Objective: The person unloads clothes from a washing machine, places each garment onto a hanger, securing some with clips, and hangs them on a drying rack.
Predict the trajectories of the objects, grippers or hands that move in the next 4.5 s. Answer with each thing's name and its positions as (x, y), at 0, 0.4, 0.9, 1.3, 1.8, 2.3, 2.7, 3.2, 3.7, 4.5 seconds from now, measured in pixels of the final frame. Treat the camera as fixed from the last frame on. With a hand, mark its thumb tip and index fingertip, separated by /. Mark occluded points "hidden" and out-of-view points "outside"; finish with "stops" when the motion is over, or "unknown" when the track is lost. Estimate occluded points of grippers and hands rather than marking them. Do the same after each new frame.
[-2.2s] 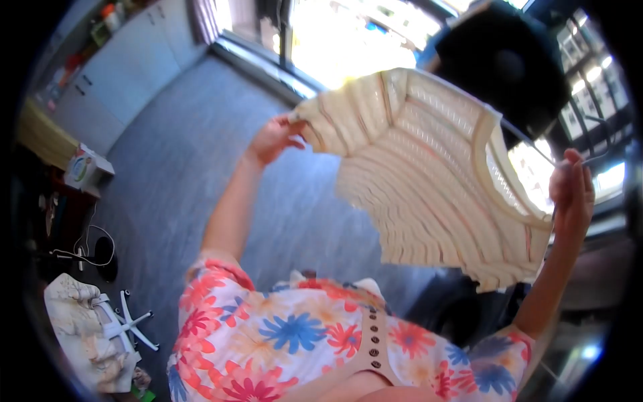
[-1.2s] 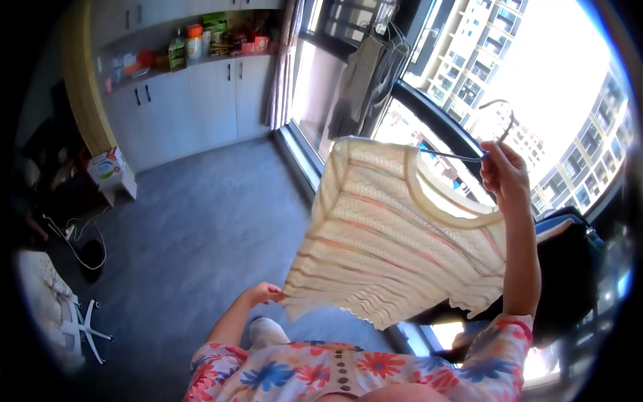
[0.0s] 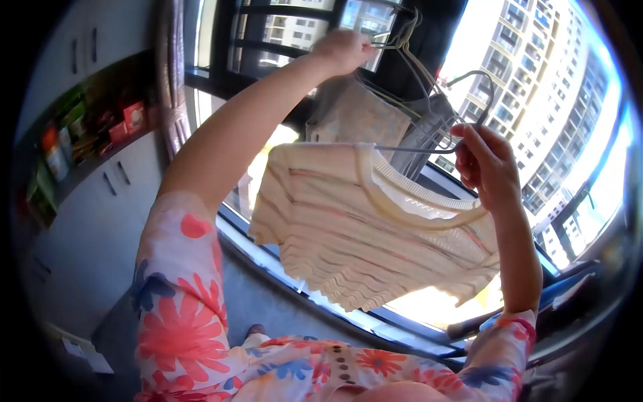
cream striped knit top: (362, 231) (350, 174) (361, 141) (353, 148) (358, 202) (358, 222) (352, 223) (351, 217) (356, 199) (367, 167)
blue-gray wire hanger: (452, 150) (431, 87) (405, 46) hidden hidden hidden hidden hidden hidden hidden
left hand: (376, 52)/(362, 53) (414, 56)/(397, 49) (400, 38)/(388, 44) (349, 45)/(348, 44) (288, 199)/(291, 188) (295, 219)/(295, 218) (280, 228)/(281, 227) (265, 220)/(268, 222) (262, 223)/(262, 220) (265, 224)/(263, 224)
right hand: (469, 128)/(453, 135) (438, 67)/(432, 76) (415, 27)/(414, 37) (420, 47)/(420, 54) (362, 247)/(374, 244) (364, 259)/(361, 263) (376, 264)/(370, 271) (374, 277)/(376, 277) stops

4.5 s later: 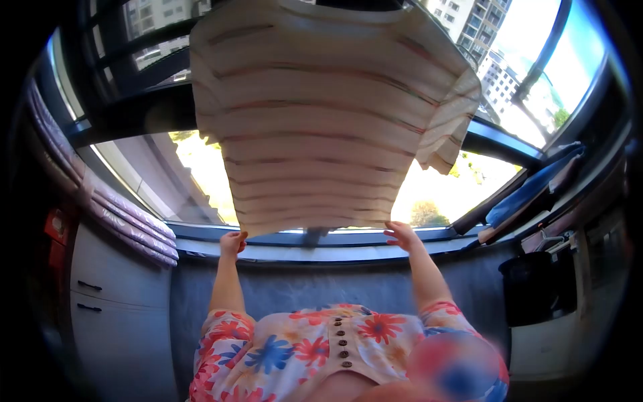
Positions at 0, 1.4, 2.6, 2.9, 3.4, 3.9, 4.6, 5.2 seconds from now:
left hand: (245, 232)/(242, 233) (184, 64)/(188, 46) (191, 25)/(201, 23) (190, 27)/(200, 25) (178, 32)/(191, 29) (195, 22)/(200, 20) (193, 31)/(195, 27) (170, 125)/(173, 117)
right hand: (387, 222)/(385, 224) (477, 99)/(469, 93) (467, 62)/(458, 59) (459, 54)/(452, 51) (462, 56)/(453, 53) (467, 60)/(459, 58) (472, 86)/(462, 83) (465, 145)/(458, 145)

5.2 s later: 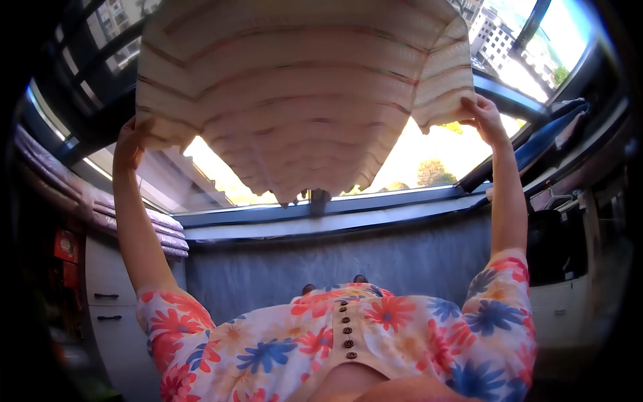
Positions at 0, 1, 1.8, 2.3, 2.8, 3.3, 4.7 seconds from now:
cream striped knit top: (301, 90) (325, 139) (309, 154) (283, 133) (271, 135) stops
left hand: (152, 120)/(154, 111) (244, 157)/(231, 146) (235, 190)/(235, 191) (232, 192)/(232, 192) (327, 277)/(323, 275) (454, 253)/(452, 251) (531, 275)/(529, 275)
right hand: (465, 100)/(458, 100) (384, 158)/(383, 155) (387, 177)/(386, 178) (380, 188)/(380, 182) (454, 334)/(453, 332) (488, 334)/(486, 333) (552, 272)/(551, 272)

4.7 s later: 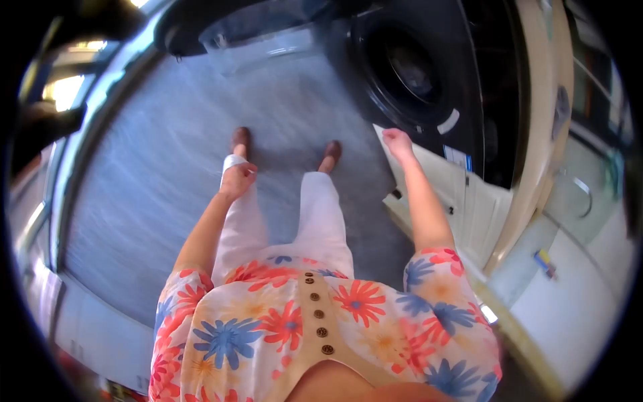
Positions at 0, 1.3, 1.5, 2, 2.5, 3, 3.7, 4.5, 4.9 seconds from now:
dark gray drawstring shorts: hidden hidden (391, 72) (390, 132) (401, 248) (421, 278) (446, 322) (399, 285) (365, 294)
left hand: (252, 174)/(253, 169) (334, 156)/(335, 153) (329, 160)/(329, 158) (339, 174)/(338, 158) (341, 226)/(349, 210) (373, 290)/(354, 264) (389, 297)/(386, 265) (312, 306)/(324, 298) (440, 327)/(432, 300)
right hand: (384, 136)/(383, 133) (399, 47)/(406, 46) (389, 75)/(394, 71) (403, 176)/(399, 169) (474, 252)/(470, 236) (491, 255)/(482, 257) (478, 364)/(481, 363) (472, 247)/(477, 243) (377, 270)/(371, 263)

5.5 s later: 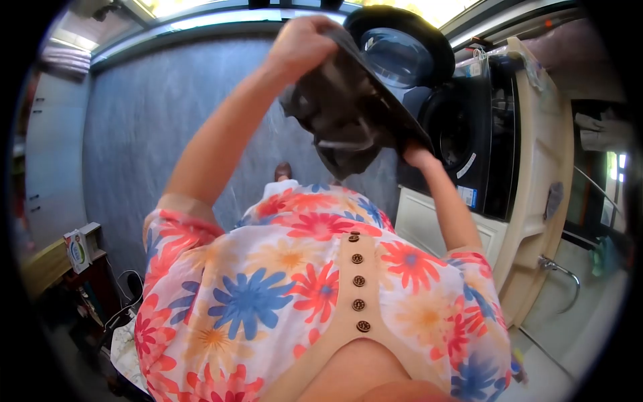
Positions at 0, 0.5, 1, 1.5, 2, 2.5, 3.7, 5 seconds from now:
dark gray drawstring shorts: (347, 106) (346, 101) (421, 109) (323, 127) (348, 76) (342, 70) (331, 90) (351, 99)
pale pink wire hanger: hidden hidden hidden hidden hidden (479, 59) (482, 71) (535, 138)
left hand: (328, 35)/(335, 29) (257, 131)/(261, 130) (245, 16)/outside (249, 101)/(269, 100) (295, 77)/(313, 91) (331, 74)/(335, 80) (297, 97)/(301, 99) (328, 104)/(334, 109)
right hand: (403, 141)/(398, 132) (414, 183)/(418, 182) (495, 137)/(491, 120) (404, 155)/(397, 151) (451, 46)/(446, 47) (482, 55)/(483, 57) (491, 74)/(490, 77) (546, 144)/(545, 144)

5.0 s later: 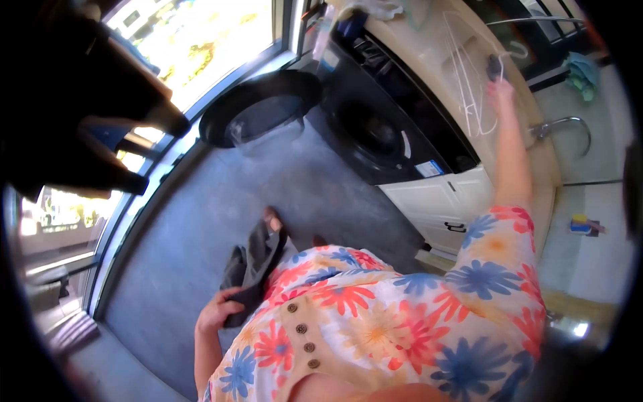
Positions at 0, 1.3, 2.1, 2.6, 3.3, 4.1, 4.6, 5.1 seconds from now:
dark gray drawstring shorts: (253, 269) (189, 314) (165, 334) (182, 332) (207, 347) (111, 366) (44, 294) hidden
pale pink wire hanger: (477, 80) (173, 273) (135, 317) (165, 319) (180, 331) hidden hidden hidden
left hand: (240, 307)/(248, 291) (101, 300)/(101, 285) (108, 313)/(109, 298) (121, 320)/(121, 302) (130, 318)/(123, 308) unknown
right hand: (495, 80)/(494, 78) (195, 280)/(231, 258) (153, 356)/(191, 329) (171, 323)/(204, 309) (144, 366)/(168, 350) unknown

